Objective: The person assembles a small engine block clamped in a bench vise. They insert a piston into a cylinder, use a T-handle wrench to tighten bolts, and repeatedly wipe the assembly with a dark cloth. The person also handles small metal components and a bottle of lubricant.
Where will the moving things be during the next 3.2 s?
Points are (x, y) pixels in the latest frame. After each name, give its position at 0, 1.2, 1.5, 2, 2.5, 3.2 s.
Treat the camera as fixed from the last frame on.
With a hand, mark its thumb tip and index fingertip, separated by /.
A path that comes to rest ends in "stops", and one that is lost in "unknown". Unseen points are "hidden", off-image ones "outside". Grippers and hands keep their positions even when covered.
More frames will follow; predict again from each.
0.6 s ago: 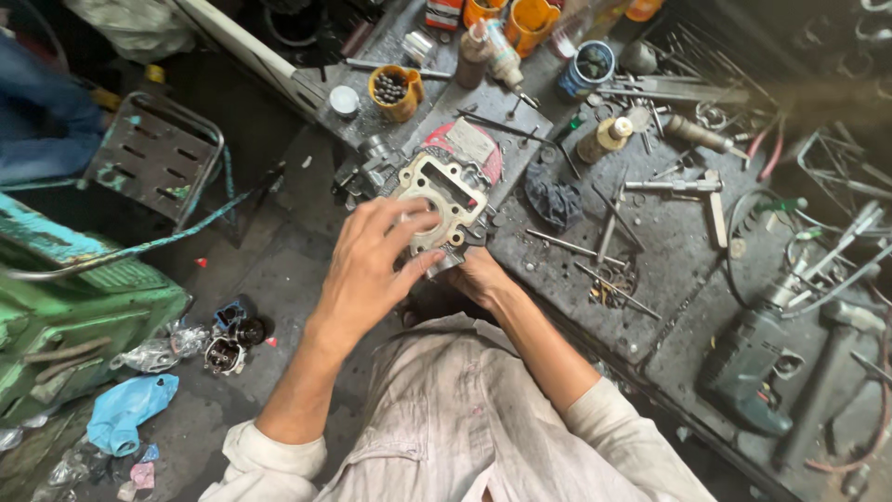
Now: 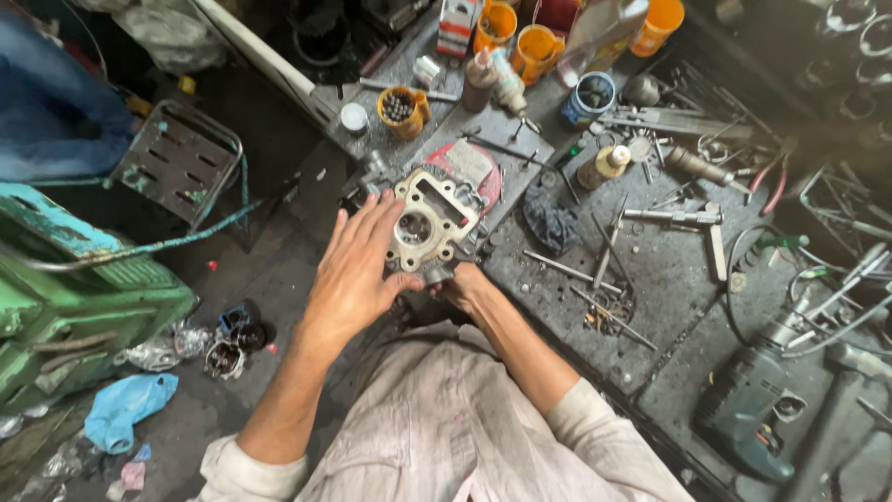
metal engine valve: (414, 226) (414, 226) (411, 229) (406, 235) (398, 243) (468, 284)
dark cloth rag: (551, 220) (551, 220) (551, 220) (551, 220) (551, 220) (641, 248)
left hand: (421, 287)/(397, 202) (382, 202)/(395, 172) (400, 241)/(413, 216) (405, 239)/(412, 219) (344, 230)/(364, 200) (422, 288)/(430, 257)
right hand: (429, 250)/(422, 256) (426, 248)/(425, 250) (425, 245)/(422, 248) (421, 246)/(417, 246) (477, 251)/(479, 240) (740, 257)/(718, 257)

